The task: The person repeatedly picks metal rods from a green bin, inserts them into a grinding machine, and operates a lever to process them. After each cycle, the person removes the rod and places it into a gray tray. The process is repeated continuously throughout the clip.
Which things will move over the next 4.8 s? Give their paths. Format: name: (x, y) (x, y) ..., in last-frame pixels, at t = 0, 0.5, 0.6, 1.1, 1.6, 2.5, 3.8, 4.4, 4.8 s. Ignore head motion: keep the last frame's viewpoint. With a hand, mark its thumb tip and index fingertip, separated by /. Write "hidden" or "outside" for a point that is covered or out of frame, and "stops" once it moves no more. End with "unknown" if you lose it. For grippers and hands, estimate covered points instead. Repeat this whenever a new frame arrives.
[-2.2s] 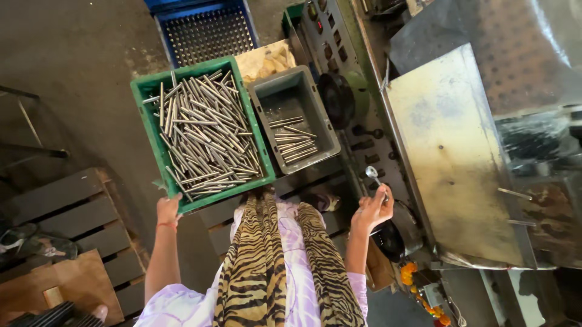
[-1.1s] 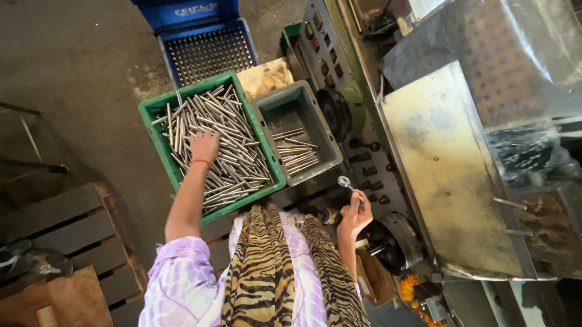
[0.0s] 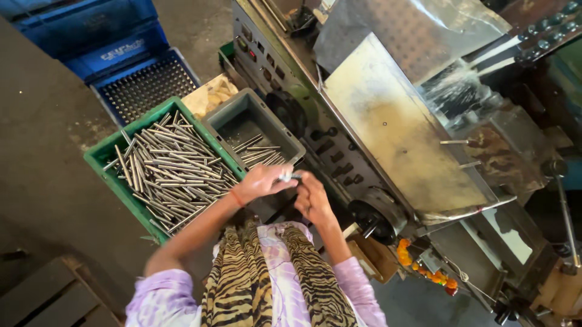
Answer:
steel machine lever: (566, 218) (566, 218) (566, 218) (566, 218) (566, 218) (566, 218) (556, 224) (559, 223) (561, 223)
ring-shaped metal drive clamp: (287, 176) (296, 166) (298, 163) (307, 173) (323, 176) (294, 158) hidden hidden hidden
steel rod: (270, 179) (270, 194) (277, 190) (295, 177) (286, 179) (274, 182) (432, 114) stops
small metal tightening key: (298, 176) (311, 177) (317, 175) (327, 190) (342, 197) (383, 203) hidden hidden hidden
left hand: (295, 184)/(292, 168) (307, 168)/(303, 168) (311, 169)/(307, 167) (323, 180)/(319, 174) (337, 183)/(332, 182) (308, 161)/(302, 158) (460, 84)/(448, 80) (453, 84)/(452, 82) (452, 84)/(454, 81)
right hand: (307, 176)/(300, 177) (310, 177)/(317, 177) (319, 174)/(322, 172) (327, 193)/(329, 188) (342, 207)/(354, 215) (373, 194)/(378, 200) (576, 253)/(557, 264) (580, 256)/(561, 266) (580, 256)/(561, 267)

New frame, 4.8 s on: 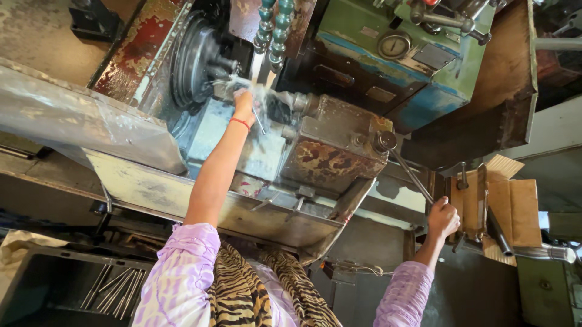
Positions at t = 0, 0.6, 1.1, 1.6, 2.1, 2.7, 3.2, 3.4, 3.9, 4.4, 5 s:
steel machine lever: (414, 178) (412, 179) (412, 177) (413, 178) (413, 177) (416, 185) (420, 189) stops
ring-shaped metal drive clamp: hidden hidden (247, 75) (243, 85) (232, 81) (233, 80) (224, 83) (224, 83) hidden hidden hidden
ring-shaped metal drive clamp: (234, 78) (236, 83) (254, 73) (234, 86) (223, 84) (222, 84) (198, 159) (155, 210) (83, 285) (57, 324) outside
steel rod: (258, 122) (261, 117) (262, 91) (260, 100) (254, 91) (257, 90) (251, 89) (251, 89) (251, 89) hidden hidden
steel rod: (257, 88) (256, 95) (271, 91) (253, 100) (246, 93) (248, 91) (198, 170) (154, 213) (82, 287) outside outside
small metal tightening key: hidden hidden hidden hidden hidden hidden hidden hidden (126, 278) (103, 301) (92, 311)
left hand: (252, 89)/(251, 86) (259, 87)/(251, 82) (270, 84)/(255, 73) (257, 86)/(244, 80) (254, 83)/(235, 75) (249, 80)/(231, 76) (215, 164)/(209, 170) (177, 204)/(169, 214) (101, 266)/(99, 287) (75, 304)/(75, 321) (67, 317)/outside
right hand: (446, 192)/(440, 206) (445, 195)/(441, 210) (450, 194)/(444, 206) (449, 194)/(443, 206) (449, 194)/(444, 205) (449, 211)/(440, 216) (351, 279)/(346, 278) (350, 279)/(344, 277) (139, 274)/(138, 283) (107, 293)/(110, 300) (99, 307)/(100, 316)

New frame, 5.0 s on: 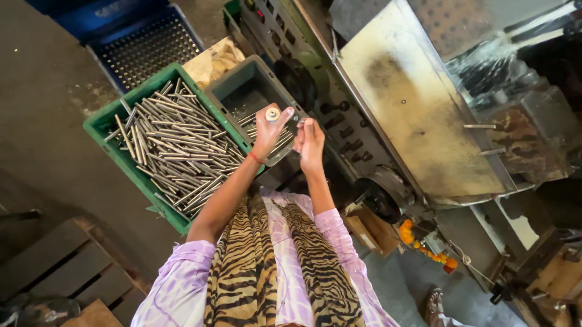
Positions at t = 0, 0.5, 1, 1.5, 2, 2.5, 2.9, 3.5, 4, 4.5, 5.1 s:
ring-shaped metal drive clamp: (273, 114) (272, 116) (328, 96) (340, 161) (328, 165) (316, 143) (324, 155) (329, 150) (343, 165) (348, 164) (329, 169)
steel rod: (272, 114) (271, 117) (286, 137) hidden hidden hidden hidden hidden hidden hidden hidden
steel rod: hidden hidden hidden hidden hidden (304, 149) (300, 160) (293, 177) (333, 169) (320, 198) (302, 197)
small metal tightening key: (299, 121) hidden hidden hidden hidden hidden hidden (341, 169) (359, 187) (367, 190) (340, 192)
left hand: (293, 110)/(279, 123) (289, 102)/(277, 119) (293, 135)/(288, 135) (238, 164)/(237, 159) (234, 157)/(231, 160) (309, 150)/(315, 132) (330, 167)/(331, 151) (339, 158)/(334, 156) (357, 178)/(352, 170) (361, 174)/(354, 172) (339, 174)/(335, 173)
right hand: (308, 121)/(298, 128) (303, 117)/(295, 114) (345, 115)/(345, 109) (353, 173)/(353, 170) (338, 177)/(340, 172) (336, 159)/(333, 152) (344, 168)/(336, 164) (340, 170)/(345, 170) (362, 191)/(360, 182) (360, 203)/(375, 211) (336, 198)/(343, 210)

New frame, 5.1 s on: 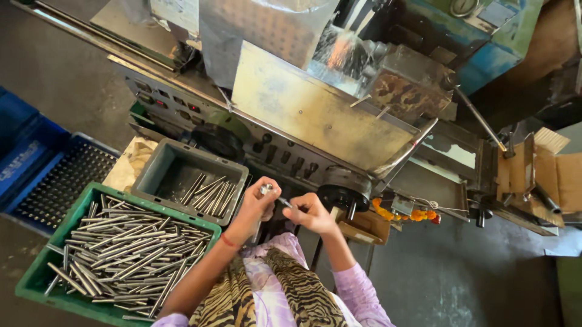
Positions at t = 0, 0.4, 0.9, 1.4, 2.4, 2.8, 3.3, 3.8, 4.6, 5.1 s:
ring-shaped metal drive clamp: hidden hidden hidden hidden hidden (323, 35) (322, 39) (340, 28) (317, 37) (321, 36)
ring-shaped metal drive clamp: (267, 190) (192, 201) (215, 150) (344, 58) hidden hidden hidden (349, 26) (324, 34) (328, 28)
steel rod: (257, 227) (204, 224) (229, 178) (337, 85) (342, 67) (341, 68) (345, 61) (361, 39) (344, 39) (349, 35)
small metal tightening key: (287, 203) (301, 209) (340, 157) (501, 122) hidden hidden hidden hidden hidden hidden
left hand: (277, 189)/(274, 191) (189, 199)/(190, 211) (212, 145)/(211, 159) (352, 62)/(349, 61) (340, 42)/(339, 40) (339, 44)/(335, 42) (341, 44)/(333, 40) (358, 36)/(349, 30) (340, 34)/(324, 32) (338, 26)/(328, 27)
right hand: (286, 210)/(299, 217) (295, 211)/(304, 218) (333, 155)/(344, 167) (495, 116)/(497, 128) (499, 135)/(493, 148) (500, 134)/(494, 148) (496, 139)/(490, 152) (502, 135)/(496, 148) (496, 137)/(492, 149) (500, 173)/(481, 184)

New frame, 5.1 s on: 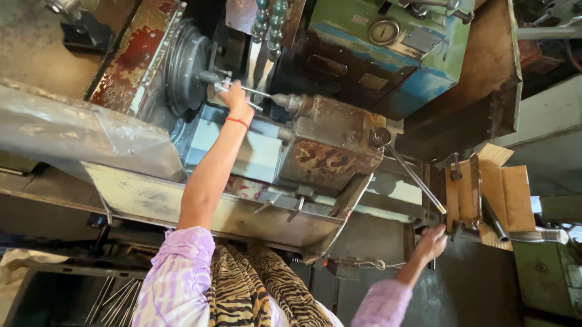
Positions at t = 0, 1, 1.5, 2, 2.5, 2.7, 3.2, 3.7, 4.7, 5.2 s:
ring-shaped metal drive clamp: (222, 87) (105, 282) outside (53, 312) (166, 298) (172, 300) (130, 325) outside outside outside
steel rod: (246, 101) (100, 288) outside (94, 312) hidden hidden hidden hidden hidden hidden
left hand: (239, 74)/(227, 75) (121, 272)/(116, 289) (79, 324)/outside (100, 304)/(105, 307) outside outside outside outside/(117, 323) outside outside
right hand: (446, 222)/(428, 231) (195, 261)/(193, 267) (108, 297)/(110, 306) (81, 307)/(83, 303) (186, 301)/(188, 293) (192, 304)/(193, 295) outside/(153, 317) outside outside outside

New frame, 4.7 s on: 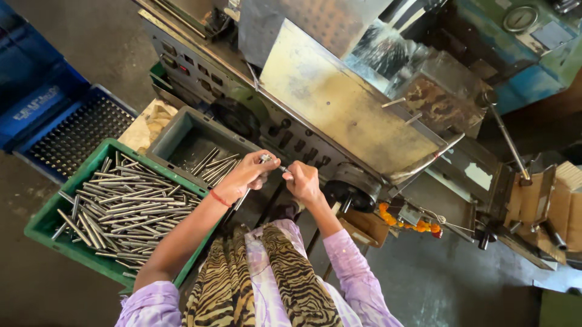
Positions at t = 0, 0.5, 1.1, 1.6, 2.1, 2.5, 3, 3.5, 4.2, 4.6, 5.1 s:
steel machine lever: (510, 141) (510, 141) (510, 141) (510, 141) (510, 141) (510, 141) (505, 130) (497, 146) stops
ring-shaped metal drive clamp: (266, 159) (278, 165) (288, 163) (276, 174) (227, 166) (211, 125) (374, 65) hidden hidden hidden hidden
steel rod: (244, 195) (270, 173) (277, 189) (270, 180) (225, 199) (223, 159) (356, 95) (376, 70) (370, 73) stops
small metal tightening key: (284, 169) (302, 178) (314, 180) (298, 188) (311, 197) (370, 170) hidden hidden hidden hidden hidden
left hand: (276, 160)/(273, 163) (296, 171)/(289, 168) (303, 167)/(297, 167) (292, 176)/(286, 176) (228, 162)/(220, 172) (222, 123)/(220, 123) (381, 70)/(377, 71) (388, 33)/(375, 31) (380, 37)/(373, 36) (380, 39)/(376, 37) (375, 42)/(371, 36)
right hand: (281, 171)/(290, 170) (305, 180)/(305, 175) (315, 191)/(327, 196) (303, 195)/(308, 203) (300, 190)/(307, 198) (361, 162)/(366, 170) (513, 141)/(509, 152) (525, 161)/(515, 172) stops

